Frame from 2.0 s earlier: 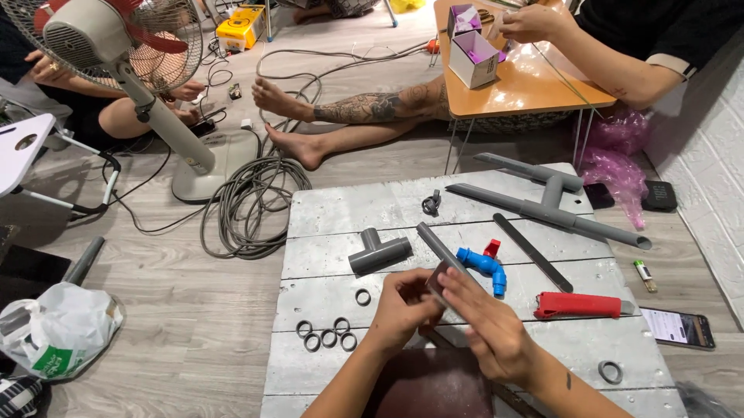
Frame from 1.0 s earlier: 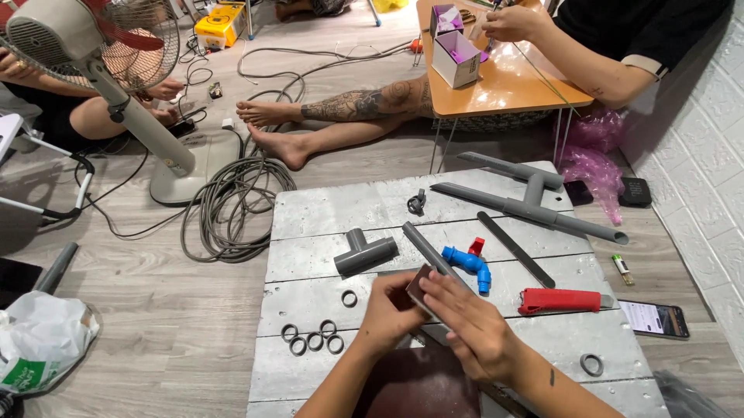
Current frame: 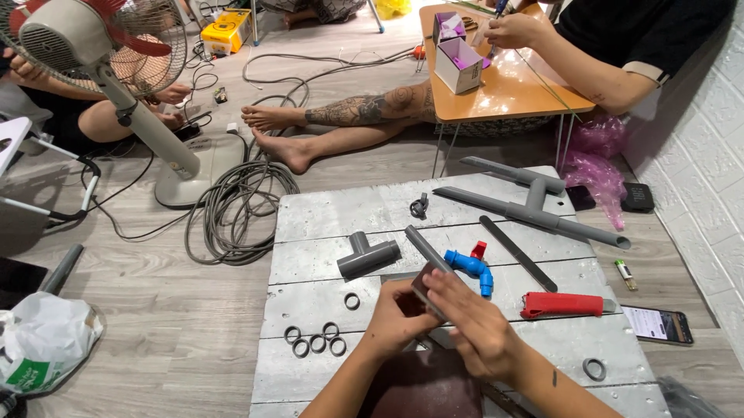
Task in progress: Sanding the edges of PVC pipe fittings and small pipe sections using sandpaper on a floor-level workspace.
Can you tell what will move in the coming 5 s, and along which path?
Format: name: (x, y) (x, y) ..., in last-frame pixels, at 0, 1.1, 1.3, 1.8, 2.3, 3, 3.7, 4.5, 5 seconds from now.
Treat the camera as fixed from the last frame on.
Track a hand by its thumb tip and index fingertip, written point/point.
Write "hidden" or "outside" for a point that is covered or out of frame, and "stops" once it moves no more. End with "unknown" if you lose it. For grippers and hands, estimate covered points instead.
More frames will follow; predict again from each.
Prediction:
small brown sandpaper piece: (424, 286) (430, 282) (427, 285) (426, 288) (428, 279) (445, 267) (442, 263) (448, 271) (450, 257)
small gray PVC ring: hidden hidden hidden hidden hidden (431, 283) (417, 310) (423, 285) (425, 288)
left hand: (435, 320)/(434, 310) (441, 314)/(439, 305) (448, 324)/(447, 313) (444, 322)/(444, 313) (453, 321)/(449, 309) (429, 297)/(430, 272) (405, 318)/(412, 292) (423, 288)/(424, 273) (426, 285)/(427, 275)
right hand: (448, 323)/(427, 291) (456, 323)/(434, 286) (457, 324)/(433, 293) (454, 327)/(430, 296) (454, 317)/(432, 285) (469, 298)/(450, 270) (468, 299)/(447, 272) (470, 313)/(454, 288) (465, 300)/(449, 271)

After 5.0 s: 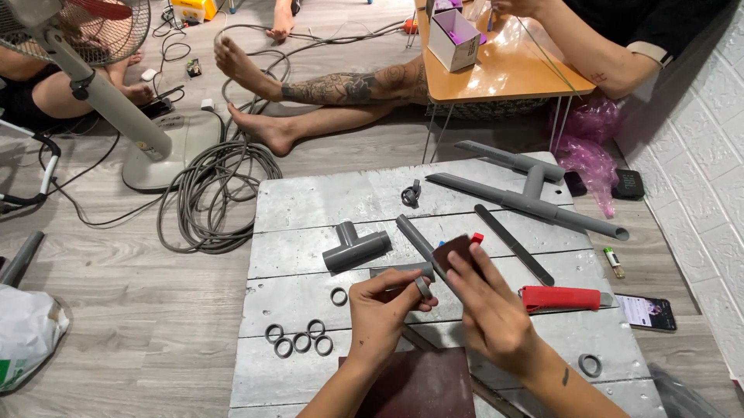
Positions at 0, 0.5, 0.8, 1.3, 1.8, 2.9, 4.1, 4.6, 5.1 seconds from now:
small brown sandpaper piece: (451, 255) (422, 281) (425, 278) (434, 265) (443, 256) (458, 275) (467, 289) stops
small gray PVC ring: (423, 288) (425, 290) (427, 291) (429, 293) (426, 281) (431, 278) (428, 276) (430, 279) (429, 272)
left hand: (424, 286)/(425, 275) (424, 292)/(424, 290) (427, 294)/(425, 290) (425, 292)/(426, 282) (416, 286)/(429, 265) (425, 280)/(430, 262) (425, 278)/(435, 264) (429, 284)/(432, 261) (428, 282)/(427, 259)
right hand: (466, 301)/(451, 272) (448, 320)/(426, 296) (454, 315)/(434, 294) (458, 303)/(444, 280) (458, 296)/(448, 267) (458, 299)/(453, 276) (461, 288)/(441, 275) (455, 286)/(444, 269) (467, 300)/(445, 273)

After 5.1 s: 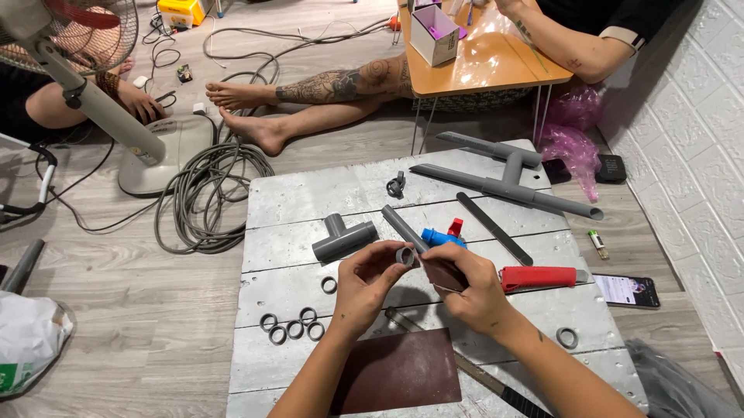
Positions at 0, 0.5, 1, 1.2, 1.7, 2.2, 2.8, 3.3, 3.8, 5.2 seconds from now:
small brown sandpaper piece: (443, 273) (445, 274) (426, 276) (428, 274) (425, 270) (420, 270) (412, 256) (409, 253) (418, 258) (406, 252)
small gray PVC ring: (407, 257) (409, 259) (406, 263) (409, 266) (406, 263) (403, 257) (409, 257) (405, 258) (405, 279) (404, 271)
left hand: (406, 266)/(405, 244) (410, 270)/(404, 247) (410, 280)/(398, 263) (415, 284)/(405, 264) (414, 280)/(409, 255) (405, 269)/(406, 248) (413, 268)/(408, 249) (411, 270)/(405, 253) (412, 292)/(404, 272) (408, 284)/(398, 266)
right hand: (445, 282)/(422, 257) (436, 285)/(436, 263) (424, 296)/(420, 272) (427, 292)/(422, 266) (423, 289)/(416, 271) (417, 302)/(432, 291) (421, 283)/(408, 241) (420, 289)/(405, 251) (431, 283)/(420, 245) (427, 290)/(408, 261)

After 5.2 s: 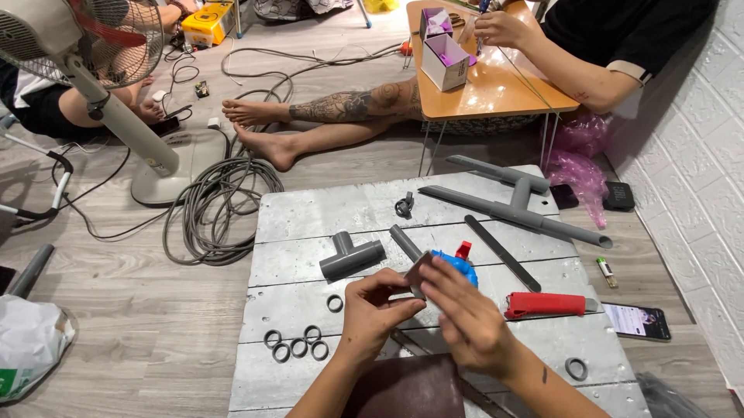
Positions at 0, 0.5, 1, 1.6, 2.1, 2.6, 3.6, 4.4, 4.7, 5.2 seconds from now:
left hand: (421, 307)/(411, 288) (420, 308)/(413, 288) (411, 309)/(404, 296) (405, 298)/(400, 296) (406, 298)/(404, 291) (417, 300)/(412, 278) (422, 304)/(417, 299) (418, 293)/(411, 266) (412, 289)/(414, 275) (407, 298)/(413, 282)
right hand: (440, 313)/(422, 284) (437, 322)/(425, 292) (436, 336)/(418, 307) (437, 329)/(421, 299) (439, 307)/(428, 281) (440, 305)/(426, 272) (466, 301)/(447, 284) (433, 314)/(418, 273) (430, 316)/(416, 279) (430, 324)/(413, 291)

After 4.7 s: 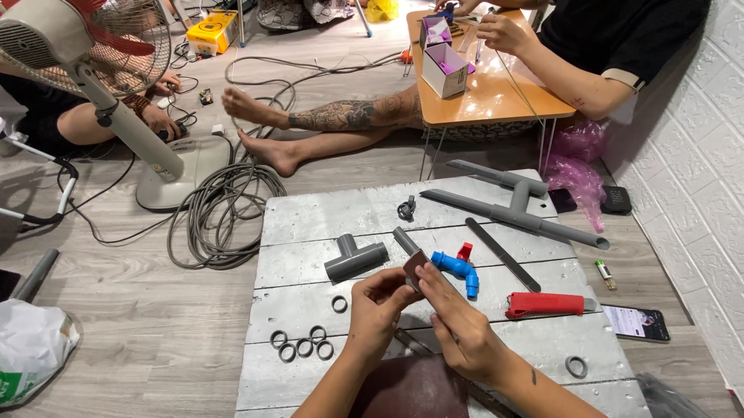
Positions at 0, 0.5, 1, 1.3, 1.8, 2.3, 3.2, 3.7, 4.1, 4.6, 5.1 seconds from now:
small gray PVC ring: hidden hidden hidden hidden hidden (412, 312) (423, 312) (429, 311) (408, 292) (410, 296) (416, 292)
left hand: (414, 290)/(415, 277) (409, 299)/(415, 284) (409, 306)/(416, 293) (402, 301)/(414, 289) (405, 302)/(420, 292) (406, 312)/(415, 296) (419, 316)/(421, 306) (419, 316)/(429, 305) (406, 300)/(411, 280) (406, 303)/(397, 287) (415, 303)/(403, 289)
right hand: (432, 317)/(418, 280) (432, 325)/(415, 292) (430, 324)/(411, 294) (432, 324)/(414, 293) (431, 322)/(412, 294) (435, 326)/(415, 301) (434, 322)/(414, 297) (441, 309)/(429, 282) (438, 322)/(422, 288) (439, 326)/(423, 291) (447, 314)/(429, 288)

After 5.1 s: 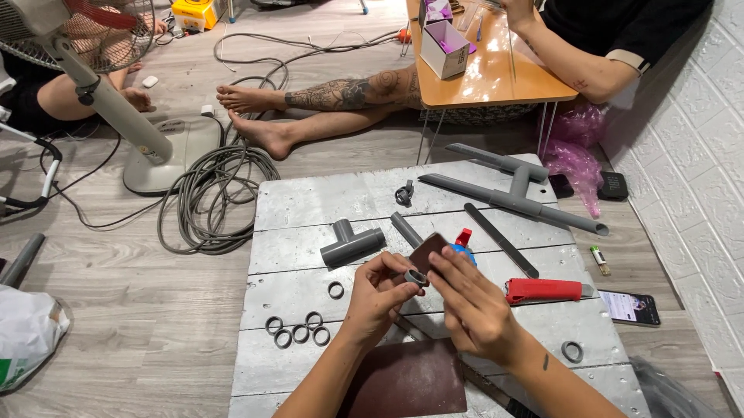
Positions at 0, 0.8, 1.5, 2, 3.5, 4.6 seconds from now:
small brown sandpaper piece: (428, 253) (419, 263) (424, 252) (419, 253) (410, 261) (415, 256)
small gray PVC ring: (416, 278) (416, 293) (415, 271) hidden hidden hidden
left hand: (416, 289)/(403, 275) (416, 288)/(397, 285) (415, 283)/(407, 267) (420, 286)/(410, 264) stops
right hand: (447, 301)/(430, 274) (437, 303)/(425, 283) (440, 297)/(427, 272) (438, 299)/(423, 270) (436, 307)/(415, 275) (433, 297)/(421, 264)

